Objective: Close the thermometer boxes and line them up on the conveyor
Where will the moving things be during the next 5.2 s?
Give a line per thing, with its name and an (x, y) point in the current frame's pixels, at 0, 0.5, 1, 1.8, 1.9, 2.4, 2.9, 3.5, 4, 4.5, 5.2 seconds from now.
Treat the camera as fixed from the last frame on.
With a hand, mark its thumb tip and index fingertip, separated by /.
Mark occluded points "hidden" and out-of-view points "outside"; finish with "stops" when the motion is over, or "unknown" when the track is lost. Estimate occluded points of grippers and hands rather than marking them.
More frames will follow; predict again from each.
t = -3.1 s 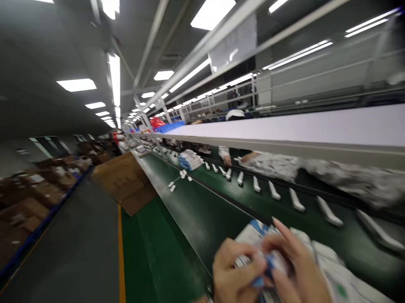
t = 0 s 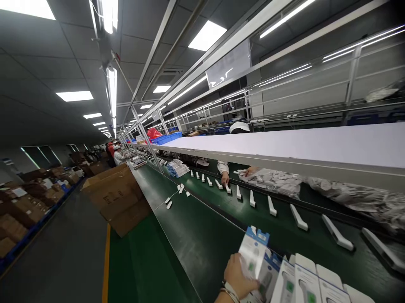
white and blue thermometer box: (252, 255) (281, 274) outside outside outside outside hidden outside outside (273, 271) (311, 296)

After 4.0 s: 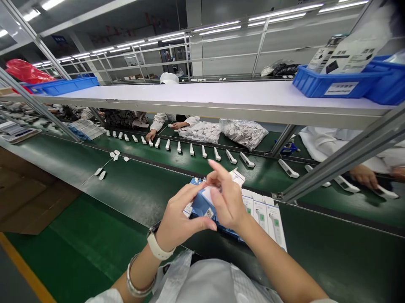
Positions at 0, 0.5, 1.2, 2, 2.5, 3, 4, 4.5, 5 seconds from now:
white and blue thermometer box: (210, 202) (192, 187) (210, 191) stops
white and blue thermometer box: hidden hidden (190, 196) (184, 188) (234, 217) (232, 207) (256, 219) (269, 224) (280, 220)
left hand: (218, 221)/(210, 184) (185, 199)/(181, 200) (188, 197)/(184, 193) (186, 200)/(177, 186) (224, 252)/(221, 206) (242, 231)/(243, 214) (241, 226)/(249, 201) (250, 224)/(255, 204) (257, 228)/(260, 208)
right hand: (210, 191)/(208, 162) (246, 199)/(249, 196) (256, 213)/(262, 209) (252, 202)/(257, 195) (235, 223)/(231, 199) (235, 221)/(237, 191) (256, 216)/(269, 194) (266, 221)/(334, 203) (288, 233)/(347, 210)

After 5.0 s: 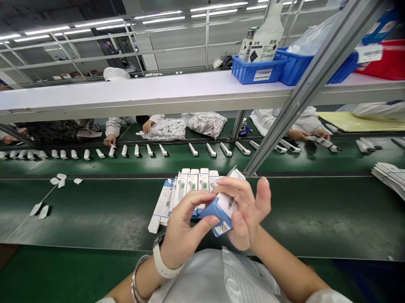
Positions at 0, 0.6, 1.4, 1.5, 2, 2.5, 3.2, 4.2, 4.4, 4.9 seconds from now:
white and blue thermometer box: (181, 189) (181, 189) (181, 189) (181, 189) (173, 191) (181, 189) stops
white and blue thermometer box: (223, 209) (220, 205) (239, 196) (235, 200) (230, 200) (230, 200) (228, 201) hidden hidden (270, 197)
white and blue thermometer box: (164, 202) (164, 202) (164, 202) (164, 202) (164, 202) (164, 202) (167, 197) (253, 220) (271, 216) (303, 217)
left hand: (215, 218)/(214, 199) (215, 207)/(219, 198) (238, 218)/(231, 214) (221, 218)/(217, 217) (169, 195)/(161, 192) (177, 189)/(178, 184) (173, 205)/(162, 194) (247, 243)/(239, 202) (259, 222)/(258, 211) (275, 233)/(278, 209)
right hand: (235, 215)/(266, 183) (230, 206)/(251, 177) (240, 194)/(243, 186) (234, 198)/(235, 190) (255, 195)/(258, 189) (208, 189)/(207, 182) (223, 185)/(225, 177) (261, 238)/(243, 198) (272, 204)/(261, 196) (316, 212)/(301, 201)

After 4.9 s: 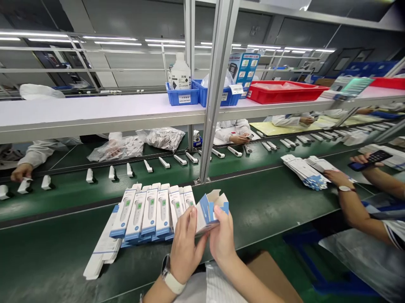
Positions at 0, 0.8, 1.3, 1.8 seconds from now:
white and blue thermometer box: (209, 212) (210, 222) (212, 219) (212, 217)
left hand: (201, 233)/(195, 210) (208, 219)/(209, 205) (215, 238)/(215, 217) (209, 215)/(210, 206)
right hand: (215, 205)/(210, 198) (221, 212)/(226, 190) (219, 211)/(229, 183) (220, 203)/(222, 178)

